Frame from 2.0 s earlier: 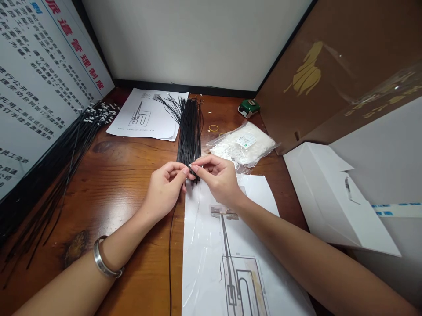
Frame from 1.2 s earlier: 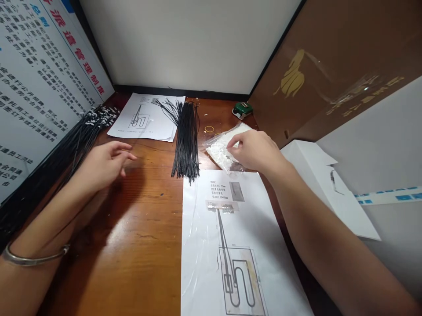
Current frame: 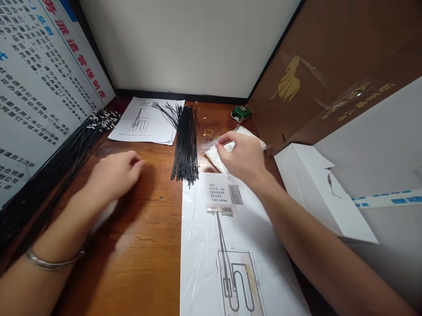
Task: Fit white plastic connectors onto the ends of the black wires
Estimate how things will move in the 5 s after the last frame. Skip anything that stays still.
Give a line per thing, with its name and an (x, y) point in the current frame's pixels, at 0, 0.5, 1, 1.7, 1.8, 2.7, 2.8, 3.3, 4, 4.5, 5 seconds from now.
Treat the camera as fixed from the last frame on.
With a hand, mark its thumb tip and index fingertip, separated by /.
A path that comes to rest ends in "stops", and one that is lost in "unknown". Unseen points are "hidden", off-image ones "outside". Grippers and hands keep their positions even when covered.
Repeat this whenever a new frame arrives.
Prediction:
thin black wire: hidden hidden (189, 176) (187, 181) (185, 216) (183, 225) (180, 233) (157, 234) (174, 232) (169, 233) hidden
small white plastic connector: (217, 143) (192, 160) hidden hidden hidden hidden hidden (191, 161) hidden hidden hidden
left hand: (143, 163)/(140, 166) (177, 166)/(176, 171) (180, 161)/(180, 180) (185, 173)/(182, 185) (180, 163)/(180, 178) (184, 165)/(186, 161) (181, 161)/(184, 159) (187, 173)/(190, 179) (182, 167)/(186, 164) (181, 163)/(187, 168) (186, 170)/(186, 173)
right hand: (219, 147)/(215, 147) (195, 162)/(194, 164) (191, 175)/(187, 176) (188, 173)/(187, 174) (187, 178)/(185, 179) (187, 178)/(187, 178) (181, 187)/(179, 188) (196, 163)/(196, 162) (189, 174)/(186, 175) (185, 182)/(179, 183) (183, 181)/(181, 185)

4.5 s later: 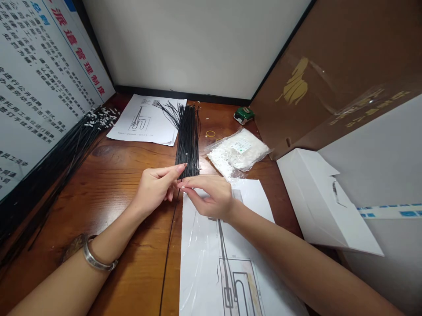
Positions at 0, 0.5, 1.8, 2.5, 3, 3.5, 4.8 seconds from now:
thin black wire: (169, 241) hidden (150, 240) (147, 240) (149, 241) (144, 242) (158, 241)
left hand: (183, 167)/(189, 171) (188, 174)/(188, 177) (187, 172)/(191, 182) (190, 174)/(186, 178) (189, 173)/(186, 178) (191, 174)/(190, 180) (190, 175)/(187, 182)
right hand: (187, 187)/(181, 188) (185, 186)/(183, 191) (192, 177)/(188, 176) (193, 176)/(190, 174) (193, 170)/(188, 170) (191, 171)/(191, 172) (193, 169)/(194, 168)

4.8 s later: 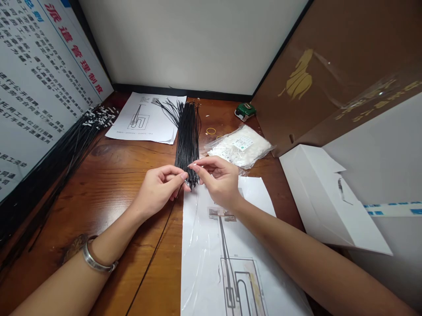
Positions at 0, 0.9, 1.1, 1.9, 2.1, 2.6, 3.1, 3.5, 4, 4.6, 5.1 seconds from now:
thin black wire: (158, 241) (152, 242) (150, 242) (142, 244) (144, 244) (144, 244) (145, 244) (145, 245) (144, 245) (139, 245) (135, 246)
small white plastic connector: (190, 167) (186, 166) (186, 169) (189, 180) (188, 179) (189, 180) stops
left hand: (190, 173)/(187, 180) (188, 172)/(189, 175) (189, 173)/(189, 177) (190, 180)/(186, 188) (190, 179)/(187, 187) (191, 180)/(188, 189) (191, 183)/(189, 193) (192, 183)/(189, 192) (192, 185)/(188, 194) (190, 181)/(188, 189) (190, 180)/(187, 185)
right hand: (192, 168)/(193, 166) (190, 166)/(184, 166) (190, 167)/(185, 171) (190, 179)/(194, 187) (190, 177)/(194, 185) (190, 178)/(195, 190) (193, 180)/(202, 191) stops

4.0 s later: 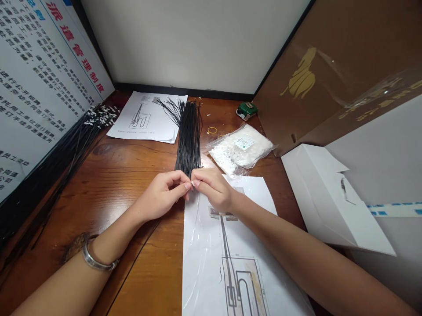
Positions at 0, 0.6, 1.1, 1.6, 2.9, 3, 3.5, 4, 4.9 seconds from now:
thin black wire: (146, 243) (140, 244) (136, 245) (135, 245) (138, 244) (139, 244) (169, 245) (169, 245) (154, 245)
small white plastic connector: (192, 183) (193, 180) (193, 180) (192, 180) (190, 172) (190, 171) (191, 178) (192, 175) (192, 179)
left hand: (193, 184)/(190, 193) (192, 180)/(190, 188) (191, 179)/(189, 184) (190, 181)/(188, 186) (192, 172)/(187, 178) (191, 172)/(188, 178) (189, 184)/(191, 189) stops
right hand: (194, 180)/(202, 191) (194, 177)/(201, 189) (195, 178)/(201, 191) (194, 180)/(198, 195) (190, 176)/(194, 184) (190, 174)/(192, 184) (193, 177)/(198, 189) (194, 172)/(197, 182) (195, 176)/(201, 186)

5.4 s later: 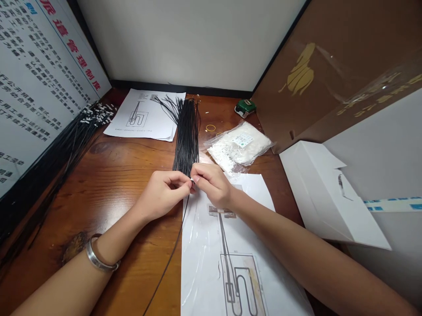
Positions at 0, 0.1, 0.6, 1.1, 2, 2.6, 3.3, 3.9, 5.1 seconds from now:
thin black wire: (175, 244) (174, 244) (158, 243) (151, 243) (153, 244) (162, 242) (174, 229) hidden hidden
small white plastic connector: (193, 181) (192, 179) (192, 175) (191, 173) (190, 174) (190, 175) (224, 131) hidden hidden
left hand: (191, 185)/(194, 191) (191, 183)/(193, 192) (194, 180)/(193, 186) (193, 178)/(194, 184) (189, 180)/(189, 188) (189, 181)/(190, 190) (198, 188)/(202, 186) (91, 132)/(82, 137) (188, 185)/(187, 188)
right hand: (194, 177)/(200, 186) (194, 176)/(201, 186) (194, 172)/(200, 183) (195, 174)/(198, 181) (195, 177)/(193, 176) (194, 175)/(191, 178) (225, 137)/(223, 138) (239, 155)/(230, 152) (206, 155)/(206, 155)

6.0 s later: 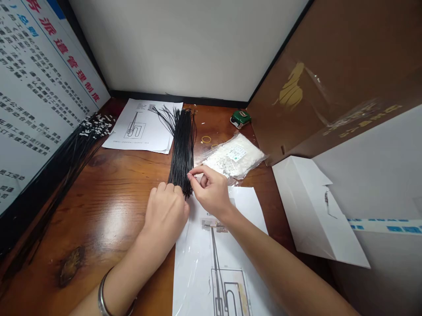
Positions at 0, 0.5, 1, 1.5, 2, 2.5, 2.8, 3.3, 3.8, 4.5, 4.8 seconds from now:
small white plastic connector: (189, 174) (189, 177) (190, 180) (190, 184) (195, 180) (182, 197) (181, 196) (192, 183) hidden hidden hidden
thin black wire: hidden hidden (188, 200) (191, 201) (201, 201) (190, 218) (190, 216) (197, 207) (186, 225) (187, 224) (190, 222)
left hand: (178, 198)/(179, 201) (178, 206)/(179, 212) (183, 203)/(187, 218) (184, 200)/(184, 209) (189, 221)/(177, 221) (182, 197)/(177, 201) (180, 199)/(171, 209) (185, 199)/(188, 185) (177, 198)/(187, 186) (176, 199)/(187, 184) (177, 198)/(184, 182)
right hand: (193, 177)/(190, 178) (182, 195)/(185, 194) (189, 185)/(193, 185) (191, 187)/(192, 186) (197, 181)/(198, 182) (187, 199)/(184, 200) (186, 197)/(183, 199) (193, 186)/(192, 185) (182, 206)/(176, 210) (181, 203)/(176, 206) (183, 199)/(178, 203)

